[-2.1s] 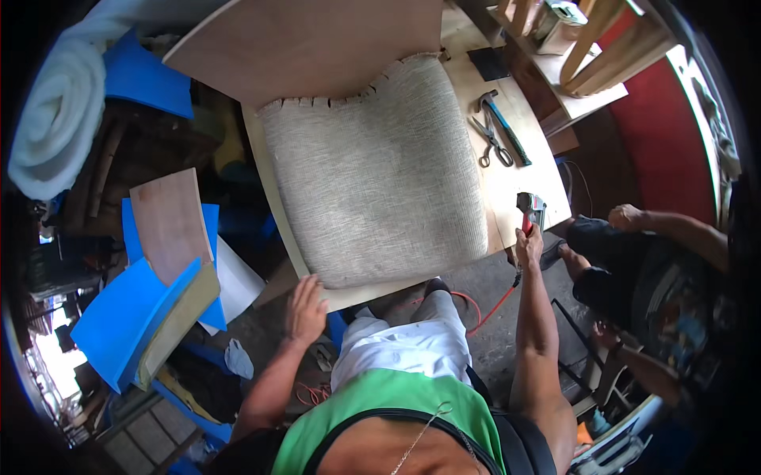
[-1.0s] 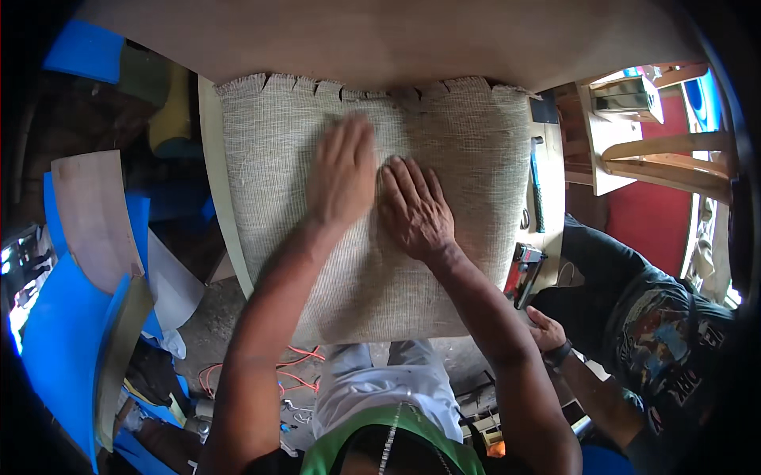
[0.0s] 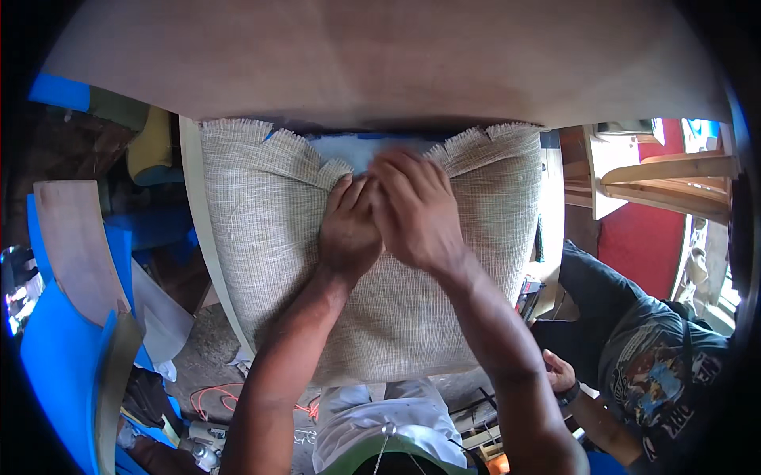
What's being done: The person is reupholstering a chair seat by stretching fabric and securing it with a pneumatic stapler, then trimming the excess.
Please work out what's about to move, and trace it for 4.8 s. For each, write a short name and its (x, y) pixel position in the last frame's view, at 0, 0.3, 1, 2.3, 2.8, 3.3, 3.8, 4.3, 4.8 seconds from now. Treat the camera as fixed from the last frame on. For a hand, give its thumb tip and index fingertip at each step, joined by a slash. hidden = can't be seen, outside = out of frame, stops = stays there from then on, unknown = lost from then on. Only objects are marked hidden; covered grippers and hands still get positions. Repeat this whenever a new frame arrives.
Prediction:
left hand: (387, 217)/(385, 193) (388, 213)/(383, 183) (389, 216)/(383, 183) (371, 144)/(381, 130) (384, 205)/(386, 186) (369, 183)/(368, 152) (375, 152)/(353, 123) (375, 150)/(375, 127) (357, 159)/(367, 134)
right hand: (391, 200)/(391, 173) (369, 176)/(385, 144) (368, 168)/(380, 154) (380, 232)/(390, 183) (374, 216)/(385, 184) (381, 180)/(382, 151) (393, 165)/(408, 130) (402, 153)/(418, 121) (409, 154)/(404, 137)

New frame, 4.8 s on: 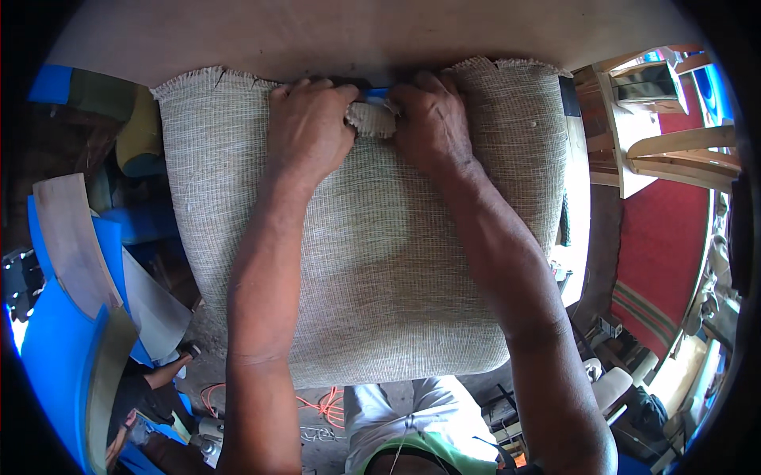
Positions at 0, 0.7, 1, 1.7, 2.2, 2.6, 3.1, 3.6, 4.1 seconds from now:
beige woven seat fabric: (369, 226) (356, 226) (334, 223) (317, 231) (310, 235) (310, 230) (318, 236) (321, 240) (343, 247)
left hand: (340, 124)/(351, 96) (335, 117)/(347, 88) (320, 108)/(324, 87) (309, 108)/(312, 92) (308, 152)/(304, 118) (308, 133)/(304, 108) (313, 143)/(308, 102) (320, 133)/(311, 88) (327, 133)/(318, 100)
right hand: (403, 117)/(394, 96) (386, 105)/(381, 89) (366, 98)/(364, 90) (314, 150)/(328, 107) (305, 150)/(315, 109) (304, 137)/(309, 104) (314, 126)/(312, 105) (313, 128)/(320, 105) (520, 302)/(531, 304)

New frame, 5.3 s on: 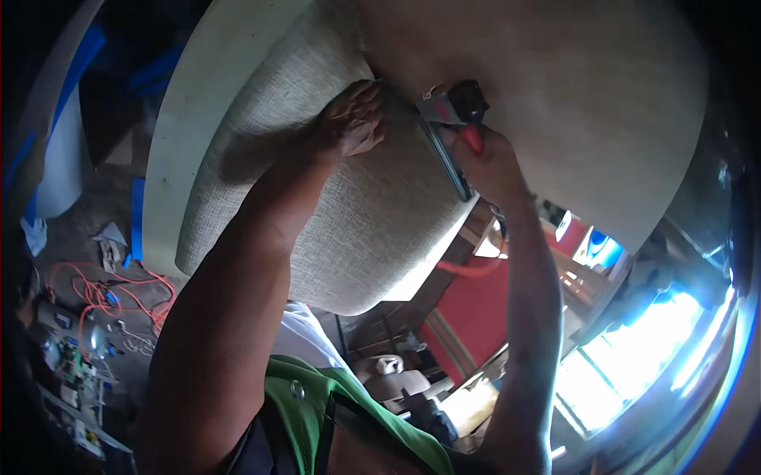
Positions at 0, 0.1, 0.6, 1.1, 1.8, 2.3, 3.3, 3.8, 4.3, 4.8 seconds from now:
red and grey pneumatic stapler: (457, 115) (443, 105) (419, 110) (447, 128) (421, 131) (410, 127) (391, 113) (454, 205) (447, 288) (404, 278)
left hand: (384, 126)/(380, 98) (386, 129)/(377, 105) (385, 134)/(373, 110) (391, 137)/(384, 106) (390, 140)/(390, 104) (387, 143)/(388, 109) (375, 133)/(375, 102) (366, 128)/(374, 96) (368, 121)/(373, 90) (384, 140)/(401, 115)
right hand: (446, 152)/(454, 143) (431, 131)/(445, 121) (411, 129)/(427, 119) (437, 150)/(446, 131) (419, 149)/(432, 120) (415, 144)/(426, 122) (403, 137)/(419, 117) (462, 201)/(473, 184) (430, 297)/(436, 288) (388, 286)/(405, 280)

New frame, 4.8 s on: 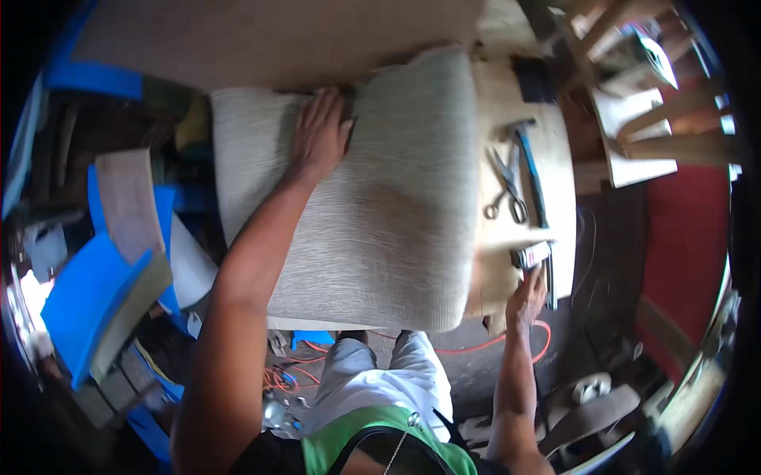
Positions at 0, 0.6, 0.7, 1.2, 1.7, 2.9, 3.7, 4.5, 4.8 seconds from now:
metal scissors: (508, 189) (500, 182) (502, 184) (498, 182) (504, 194) (546, 217) (373, 154) (331, 131) (328, 117)
beige woven seat fabric: (354, 202) (354, 202) (354, 202) (332, 200) (339, 194) (337, 195) (337, 197) (331, 195) (330, 194)
left hand: (346, 127)/(339, 98) (302, 181)/(300, 146) (302, 158)/(301, 129) (299, 110)/(299, 100) (289, 124)/(296, 109) (296, 117)/(296, 107) (322, 127)/(330, 113) (309, 110)/(311, 99) (309, 111)/(313, 104)
right hand: (521, 280)/(537, 263) (487, 206)/(503, 193) (489, 207)/(500, 196) (494, 211)/(510, 192) (498, 223)/(509, 213) (521, 248)/(521, 246) (381, 197)/(388, 190) (342, 138)/(343, 164) (338, 115)/(344, 142)

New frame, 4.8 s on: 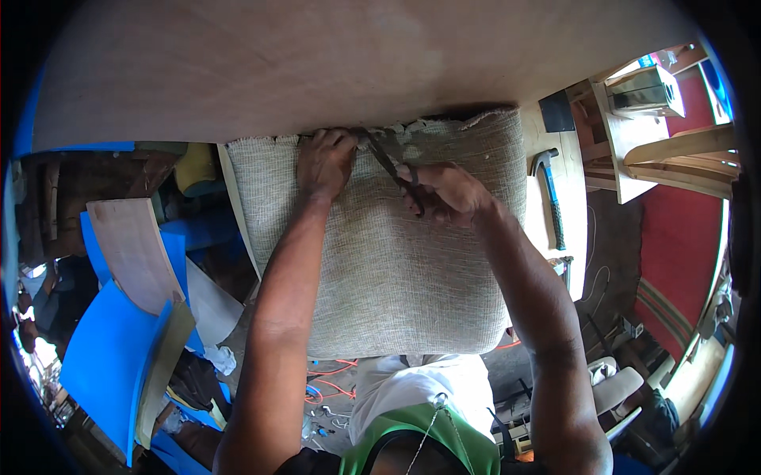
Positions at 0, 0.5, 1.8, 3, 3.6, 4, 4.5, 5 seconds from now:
metal scissors: (395, 173) (392, 167) (390, 191) (387, 191) (377, 179) (373, 185) (388, 196) (386, 195)
left hand: (352, 147)/(355, 139) (353, 153)/(358, 142) (333, 149)/(321, 134) (326, 155)/(323, 146) (324, 159)/(332, 150) (328, 158)/(333, 151) (316, 166)/(322, 154) (322, 160)/(319, 146)
right hand: (403, 168)/(411, 198) (395, 156)/(401, 185) (390, 199)/(396, 219) (394, 196)/(399, 219) (383, 169)/(390, 198) (372, 195)/(389, 213) (399, 208)/(398, 229) (397, 206)/(403, 231)

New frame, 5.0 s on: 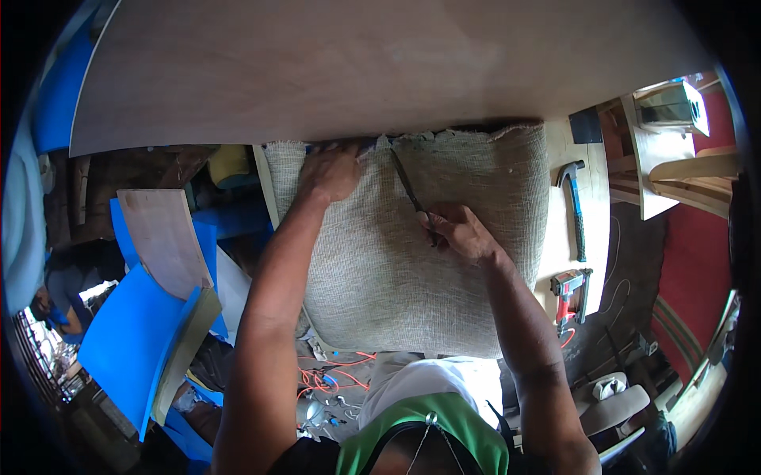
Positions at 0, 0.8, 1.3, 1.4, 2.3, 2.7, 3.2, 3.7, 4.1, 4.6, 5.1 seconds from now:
metal scissors: (415, 199) (380, 198) (382, 203) (385, 205) (348, 208) (531, 287) hidden hidden hidden hidden hidden
left hand: (356, 161)/(353, 147) (350, 171)/(353, 166) (328, 158)/(326, 148) (321, 158)/(319, 151) (323, 171)/(324, 170) (334, 161)/(328, 143) (351, 165)/(346, 145) (356, 166)/(350, 150) (351, 164)/(352, 150) (354, 159)/(350, 144) (362, 152)/(357, 136)
right hand: (425, 211)/(429, 235) (383, 198)/(390, 228) (387, 219)/(393, 238) (391, 223)/(395, 240) (352, 220)/(356, 237) (517, 297)/(522, 284) (552, 266)/(557, 258) (385, 159)/(384, 138) (381, 149)/(384, 141) (384, 203)/(383, 179) (369, 221)/(377, 188)

